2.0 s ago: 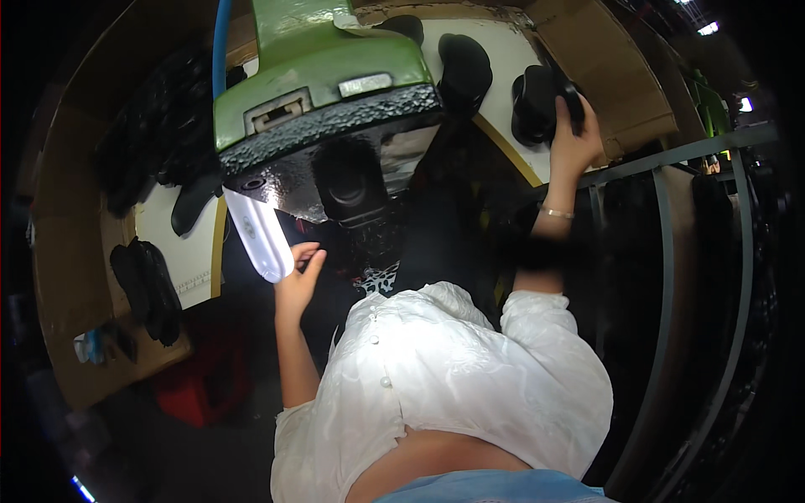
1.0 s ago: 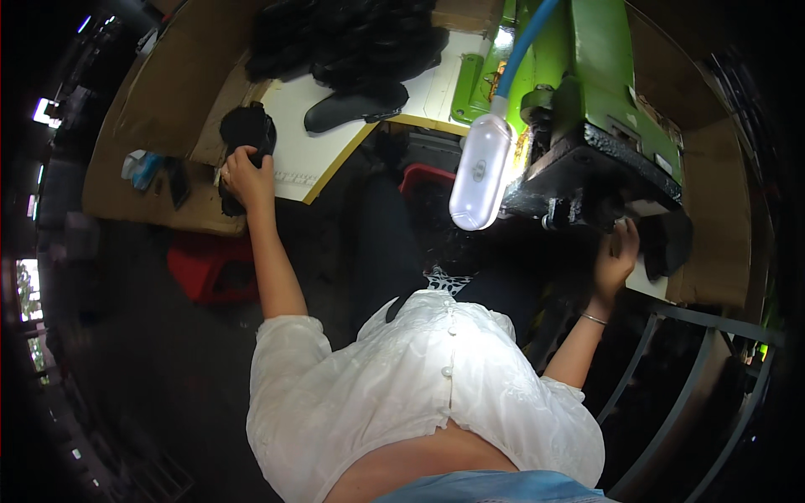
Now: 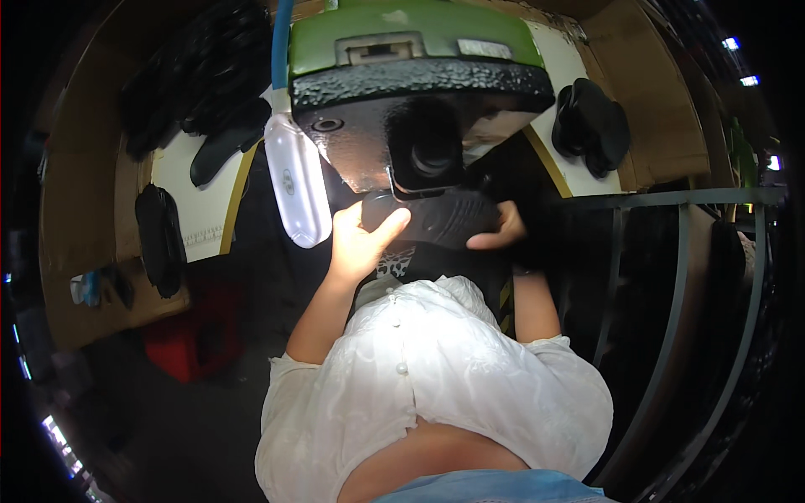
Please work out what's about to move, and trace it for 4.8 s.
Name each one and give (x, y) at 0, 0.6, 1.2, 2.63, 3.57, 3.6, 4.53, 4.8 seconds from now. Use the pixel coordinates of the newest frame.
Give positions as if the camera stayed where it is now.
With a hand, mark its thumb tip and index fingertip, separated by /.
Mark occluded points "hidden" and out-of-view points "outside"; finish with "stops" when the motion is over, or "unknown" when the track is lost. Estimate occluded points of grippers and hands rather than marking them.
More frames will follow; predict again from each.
black shoe sole: (430, 219) (381, 217) (402, 218) (361, 213) (624, 133) (619, 134) (610, 133) (610, 133)
black shoe sole: (226, 146) (226, 146) (226, 146) (226, 146) (228, 146) (230, 146) (417, 233) (415, 227)
left hand: (405, 218)/(402, 207) (366, 251)/(359, 231) (389, 218)/(382, 198) (318, 223)/(304, 206) (239, 157)/(209, 143) (239, 159)/(208, 145) (427, 235)/(400, 208) (429, 208)/(424, 203)
right hand: (470, 244)/(462, 220) (393, 219)/(390, 201) (440, 210)/(432, 200) (410, 213)/(407, 180) (607, 145)/(619, 139) (600, 146)/(610, 140) (395, 269)/(390, 247) (386, 274)/(382, 246)

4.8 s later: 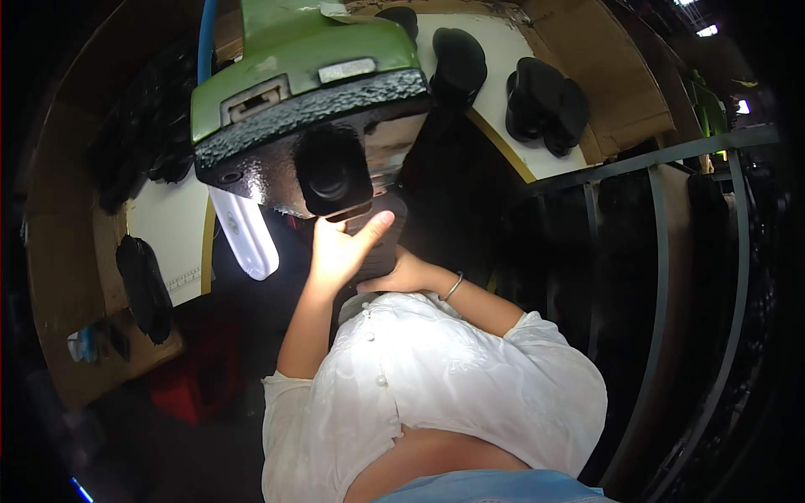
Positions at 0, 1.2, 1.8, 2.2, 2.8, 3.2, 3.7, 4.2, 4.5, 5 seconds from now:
black shoe sole: (380, 239) (355, 225) (391, 218) (348, 226) (396, 236) (574, 102) (564, 112) stops
black shoe sole: hidden hidden hidden hidden hidden (144, 282) (137, 283) (140, 270) (181, 273) (368, 244)
left hand: (390, 219)/(385, 214) (355, 248)/(344, 234) (371, 232)/(357, 216) (319, 256)/(305, 238) (395, 275)/(387, 255) (313, 250)/(305, 239) (160, 295)/(139, 296) (164, 293)/(149, 294) (194, 267)/(172, 272) (369, 228)/(369, 220)
right hand: (362, 289)/(355, 262) (348, 234)/(344, 182) (452, 217)/(442, 202) (405, 210)/(394, 181) (379, 211)/(380, 181) (561, 95)/(573, 86) (445, 171)/(450, 154) (423, 205)/(421, 186) (401, 225)/(398, 200) (377, 288)/(369, 263)

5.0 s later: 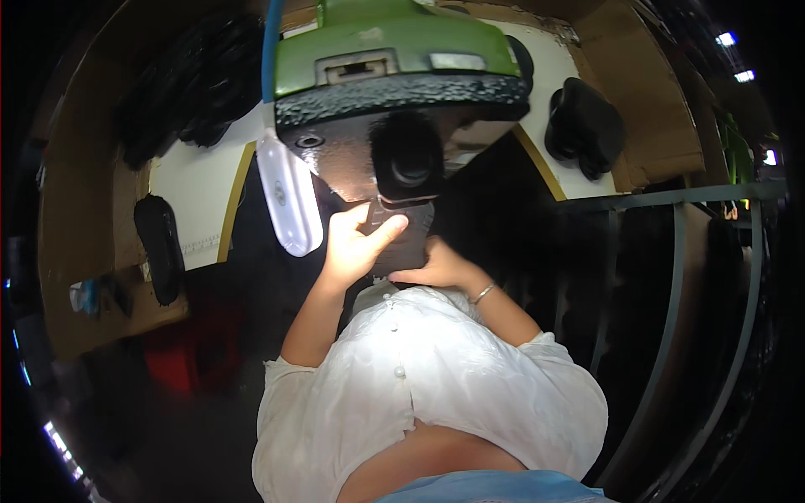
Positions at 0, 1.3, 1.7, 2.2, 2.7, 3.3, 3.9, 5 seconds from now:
black shoe sole: (400, 236) (400, 210) (425, 212) (356, 227) (188, 242) (176, 236) (177, 236) (553, 149)
stack of black shoe soles: (584, 127) (584, 127) (584, 127) (584, 127) (584, 127) (553, 96) (525, 54) (534, 52)
stack of black shoe soles: (512, 74) (512, 74) (512, 74) (512, 74) (512, 74) (491, 64) (465, 46) (471, 24)
left hand: (403, 221)/(403, 213) (414, 219)/(405, 207) (386, 225)/(380, 210) (335, 260)/(331, 238) (226, 241)/(219, 243) (194, 231)/(194, 233) (195, 228)/(196, 235) (179, 251)/(144, 259)
right hand: (398, 281)/(393, 256) (410, 226)/(405, 197) (476, 215)/(474, 197) (370, 231)/(370, 166) (644, 155)/(647, 158) (565, 113)/(582, 112) (557, 62)/(550, 62) (548, 176)/(569, 175)

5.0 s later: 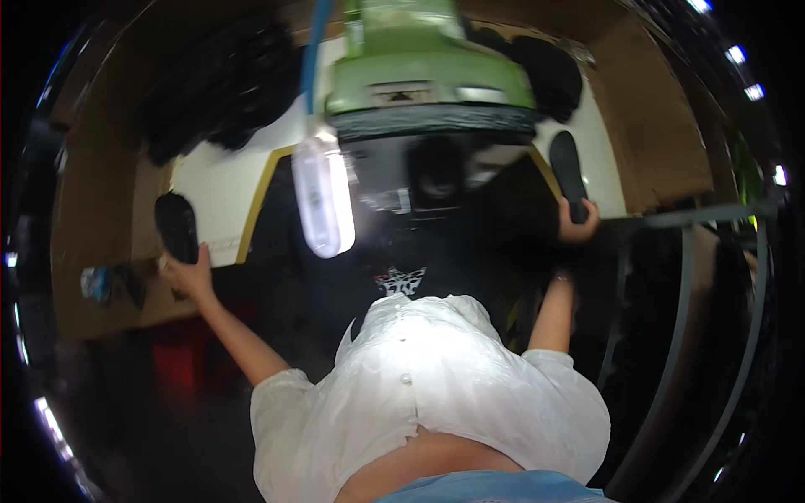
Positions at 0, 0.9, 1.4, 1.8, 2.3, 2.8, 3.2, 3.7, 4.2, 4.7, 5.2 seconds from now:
black shoe sole: (177, 228) (419, 242) (435, 225) (390, 227) (413, 219) (443, 218) (378, 227) (509, 180) (600, 168) stops
black shoe sole: hidden (188, 237) (188, 237) (188, 237) (188, 237) (188, 237) (188, 237) (188, 237) (186, 226) (401, 246) (434, 245)
left hand: (199, 245)/(164, 249) (447, 235)/(443, 232) (419, 234)/(417, 224) (353, 249)/(346, 231) (432, 235)/(424, 224) (401, 235)/(392, 220) (334, 247)/(320, 220) (371, 223)/(364, 200) (203, 262)/(185, 252) (396, 251)/(387, 231) (426, 240)/(424, 232)
right hand: (563, 200)/(583, 200) (394, 291)/(391, 270) (502, 249)/(494, 223) (428, 240)/(428, 222) (431, 239)/(423, 206) (491, 205)/(490, 185) (404, 237)/(415, 177) (480, 193)/(518, 167) (606, 194)/(625, 205) (416, 271)/(413, 235) (458, 280)/(453, 258)

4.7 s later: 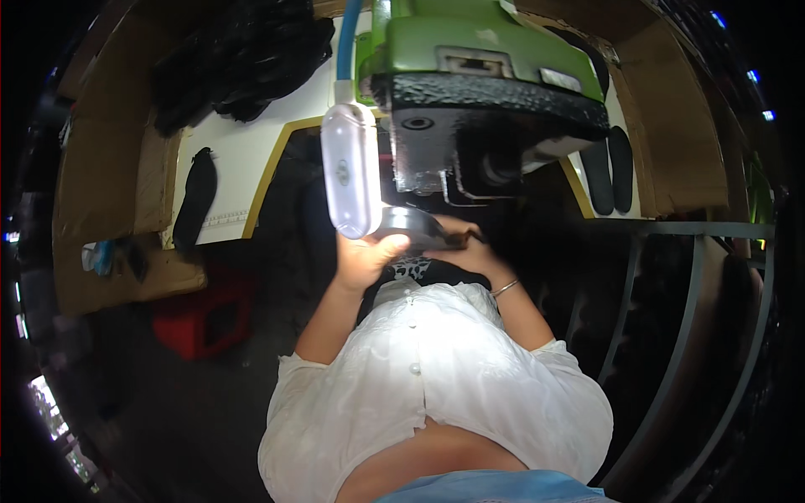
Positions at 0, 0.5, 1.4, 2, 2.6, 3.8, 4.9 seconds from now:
black shoe sole: (415, 231) (448, 231) (425, 213) (454, 213) (411, 223) (607, 169) (607, 169)
black shoe sole: (196, 201) (196, 201) (196, 201) (196, 201) (196, 201) (328, 220) (445, 218)
left hand: (409, 236)/(400, 215) (440, 225)/(437, 217) (429, 239)/(423, 213) (412, 222)/(399, 204) (405, 250)/(400, 234) (339, 223)/(335, 207) (391, 216)/(388, 203)
right hand: (426, 256)/(423, 219) (469, 267)/(464, 244) (424, 217)/(424, 187) (501, 218)/(502, 193) (409, 226)/(424, 159) (492, 194)/(497, 176) (494, 234)/(488, 206)

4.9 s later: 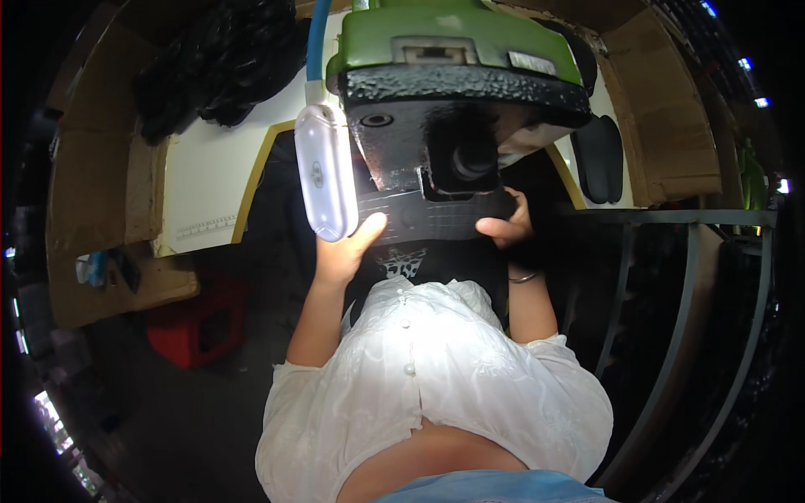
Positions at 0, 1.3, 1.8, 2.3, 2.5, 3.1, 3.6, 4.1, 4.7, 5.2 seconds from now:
black shoe sole: (428, 216) (391, 212) (417, 218) (634, 175) (613, 156) stops
bunch of black shoe soles: hidden hidden hidden hidden hidden (159, 99) (159, 99) (165, 92) (166, 192) (161, 200)
left hand: (378, 215)/(375, 202) (341, 213)/(322, 189) (416, 251)/(404, 238) (347, 176)/(340, 159) (278, 113)/(252, 87) (277, 48)/(284, 14) (227, 86)/(222, 41) (187, 110)/(181, 80) (197, 214)/(173, 196) (188, 187)/(178, 181)
right hand: (484, 229)/(476, 201) (442, 208)/(443, 187) (399, 229)/(413, 160) (643, 178)/(655, 197) (613, 180)/(630, 189) (612, 179)/(630, 176) (608, 192)/(619, 187) (552, 158)/(562, 150) (529, 165)/(532, 157) (506, 175)/(509, 168)

